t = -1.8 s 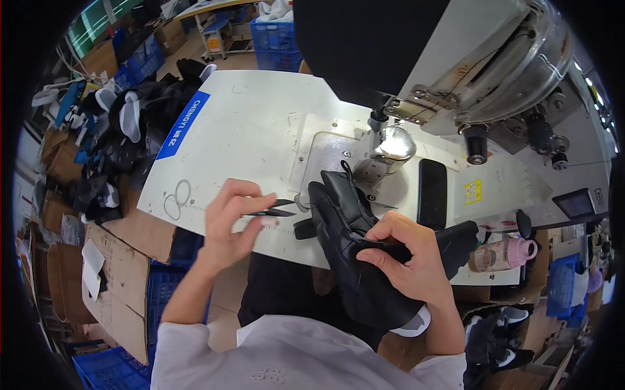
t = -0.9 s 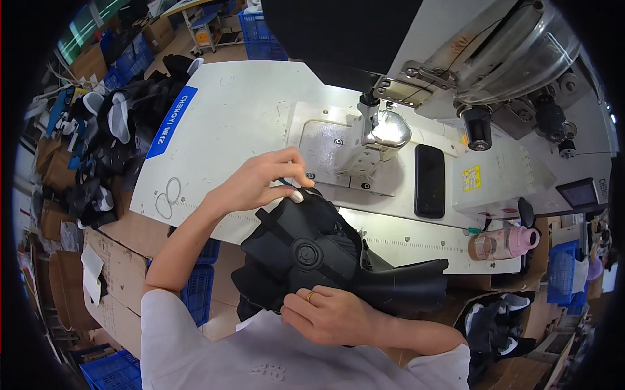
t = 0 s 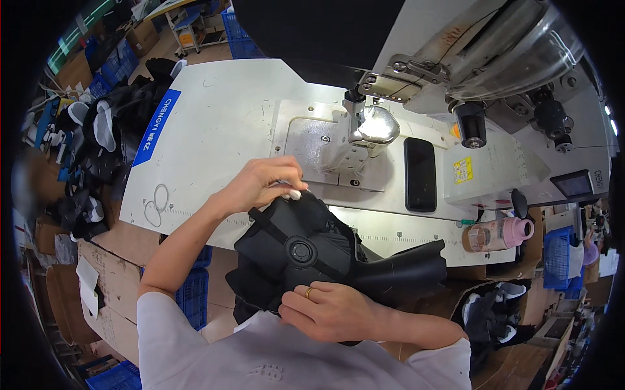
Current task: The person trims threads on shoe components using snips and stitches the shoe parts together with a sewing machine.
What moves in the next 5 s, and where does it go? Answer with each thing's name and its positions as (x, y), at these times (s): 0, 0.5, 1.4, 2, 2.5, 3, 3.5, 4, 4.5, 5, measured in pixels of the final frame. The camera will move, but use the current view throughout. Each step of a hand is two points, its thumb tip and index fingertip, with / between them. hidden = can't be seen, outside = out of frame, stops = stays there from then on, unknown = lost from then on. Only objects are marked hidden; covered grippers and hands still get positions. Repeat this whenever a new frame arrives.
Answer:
teal thread snips: (285, 183) (313, 232) (330, 243) (238, 158) (207, 138) stops
black shoe upper: (322, 259) (336, 276) (341, 285) (429, 328) hidden hidden hidden hidden hidden hidden
black shoe upper: hidden hidden hidden hidden hidden (119, 180) (172, 193) (292, 197) (328, 198) (328, 204)
left hand: (291, 194)/(302, 185) (304, 241)/(322, 221) (325, 252)/(336, 242) (242, 172)/(250, 149) (141, 178)/(126, 164) (102, 187)/(105, 196) (232, 281)/(227, 271) (316, 122)/(321, 111) (328, 125)/(332, 106) (322, 131)/(329, 116)
right hand: (296, 317)/(298, 312) (371, 262)/(433, 223) (361, 290)/(427, 294) (497, 326)/(536, 295) unknown

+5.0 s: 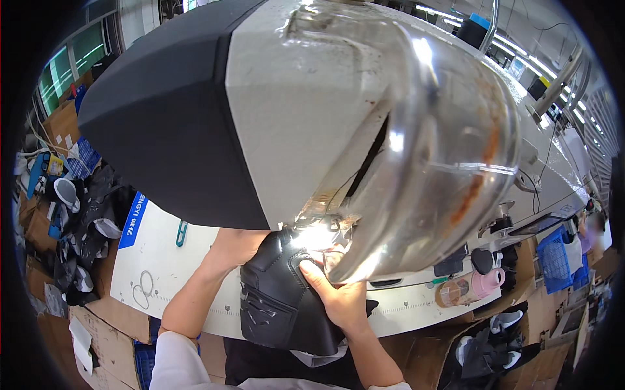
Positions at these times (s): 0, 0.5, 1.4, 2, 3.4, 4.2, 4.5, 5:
black shoe upper: (288, 297) (283, 294) (311, 298) (304, 293) (263, 287) (264, 286) (260, 284) (296, 278)
left hand: (278, 230)/(282, 216) (270, 218)/(275, 213) (300, 298)/(283, 246) (277, 301)/(302, 275) (250, 277)/(227, 230) (251, 274)/(240, 234) (245, 264)/(239, 231) (307, 299)/(283, 296)
right hand: (303, 269)/(309, 255) (313, 271)/(315, 264) (338, 263)/(338, 256) (324, 256)/(322, 258) (298, 263)/(305, 273) (299, 260)/(300, 265) (292, 260)/(297, 267) (328, 258)/(337, 245)

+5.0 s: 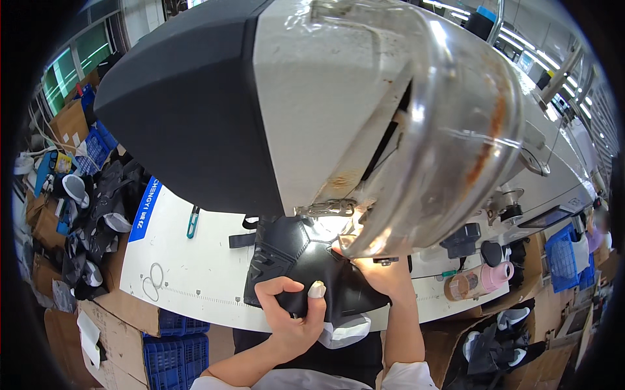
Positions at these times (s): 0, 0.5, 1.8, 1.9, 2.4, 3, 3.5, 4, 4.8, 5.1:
black shoe upper: (308, 268) (304, 268) (261, 252) (260, 251) (257, 242) (285, 271) (289, 283) (289, 284) (286, 273) (294, 289)
left hand: (319, 289)/(294, 286) (304, 278)/(279, 275) (257, 199)/(261, 185) (255, 193)/(259, 180) (253, 181)/(258, 170) (263, 234)/(251, 223) (275, 244)/(268, 231) (299, 235)/(283, 235) (295, 228)/(291, 206) (308, 257)/(290, 253)
right hand: (339, 249)/(349, 236) (331, 246)/(336, 240) (302, 254)/(325, 262) (302, 255)/(324, 262) (299, 257)/(324, 264) (333, 253)/(331, 248) (306, 264)/(309, 255) (312, 263)/(319, 258) (316, 261)/(319, 250) (315, 260)/(296, 274)

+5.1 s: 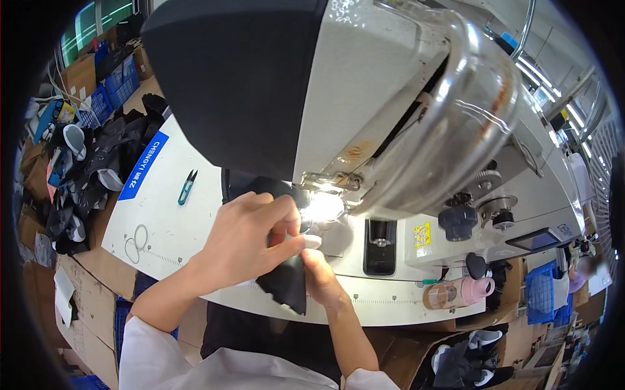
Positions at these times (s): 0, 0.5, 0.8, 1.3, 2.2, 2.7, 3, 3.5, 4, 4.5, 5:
black shoe upper: (278, 268) (283, 267) (286, 267) (288, 257) (281, 243) (275, 235) (273, 229) (280, 235) (213, 193) (196, 207) (263, 278)
left hand: (299, 237)/(282, 230) (296, 234)/(283, 224) (298, 232)/(280, 209) (293, 216)/(271, 207) (290, 207)/(269, 199) (290, 205)/(269, 194) (288, 199)/(274, 186) (263, 252)/(277, 218) (172, 216)/(184, 215) (143, 269)/(136, 260) (232, 245)/(231, 226)
right hand: (303, 243)/(282, 255) (307, 256)/(297, 278) (313, 254)/(297, 270) (315, 248)/(302, 254) (309, 232)/(293, 249) (307, 223)/(291, 249) (305, 222)/(294, 245) (314, 216)/(292, 230) (235, 245)/(249, 200) (207, 243)/(213, 223) (266, 285)/(284, 274)

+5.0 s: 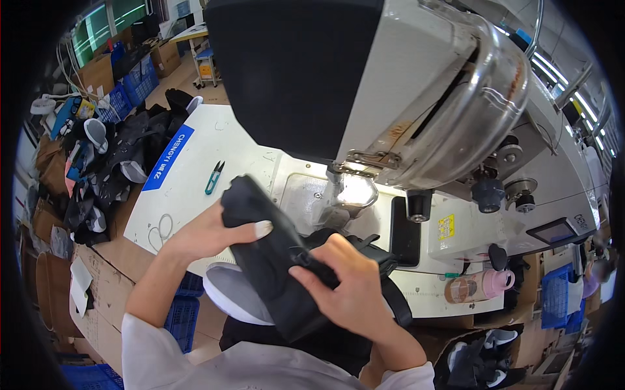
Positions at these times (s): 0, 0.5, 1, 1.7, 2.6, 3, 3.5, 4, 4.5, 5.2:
black shoe upper: (293, 263) (305, 236) (301, 225) (296, 243) (299, 238) (295, 236) (302, 227) (307, 248) (303, 246) (301, 233)
left hand: (264, 230)/(262, 213) (304, 166)/(305, 154) (256, 111)/(261, 104) (326, 203)/(303, 198) (340, 196)/(302, 206) (333, 196)/(299, 208) (309, 173)/(302, 170) (321, 221)/(299, 211) (329, 214)/(308, 215) (332, 193)/(323, 187)
right hand: (296, 270)/(315, 260) (338, 218)/(340, 212) (339, 213)/(338, 214) (323, 228)/(329, 233) (329, 218)/(329, 219) (324, 221)/(326, 213) (361, 249)/(359, 238) (330, 260)/(337, 255) (338, 251)/(344, 244) (334, 239)/(340, 224)

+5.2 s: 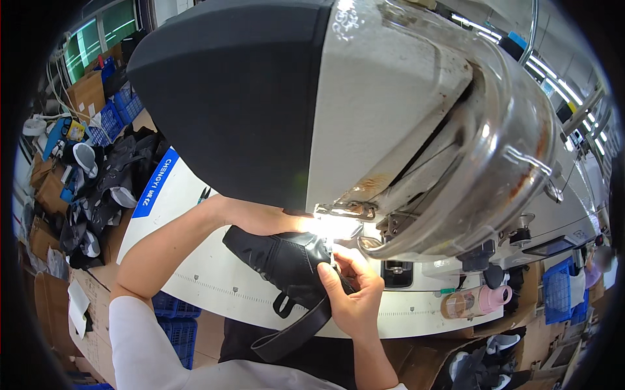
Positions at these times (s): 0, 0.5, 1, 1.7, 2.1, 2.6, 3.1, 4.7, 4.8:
black shoe upper: (286, 265) (281, 255) (281, 250) (314, 263) (311, 261) (293, 253) (299, 245) stops
left hand: (316, 224)/(307, 217) (302, 204)/(298, 193) (300, 192)/(300, 176) (301, 273)/(297, 248) (289, 259)/(294, 228) (292, 299)/(292, 232) (306, 273)/(324, 260) (305, 277)/(319, 249) (313, 282)/(324, 251)
right hand: (320, 270)/(327, 253) (319, 256)/(323, 250) (318, 253)/(325, 249) (358, 248)/(364, 238) (347, 243)/(354, 229) (342, 249)/(341, 244) (352, 229)/(358, 227) (345, 229)/(349, 222) (347, 233)/(357, 223)

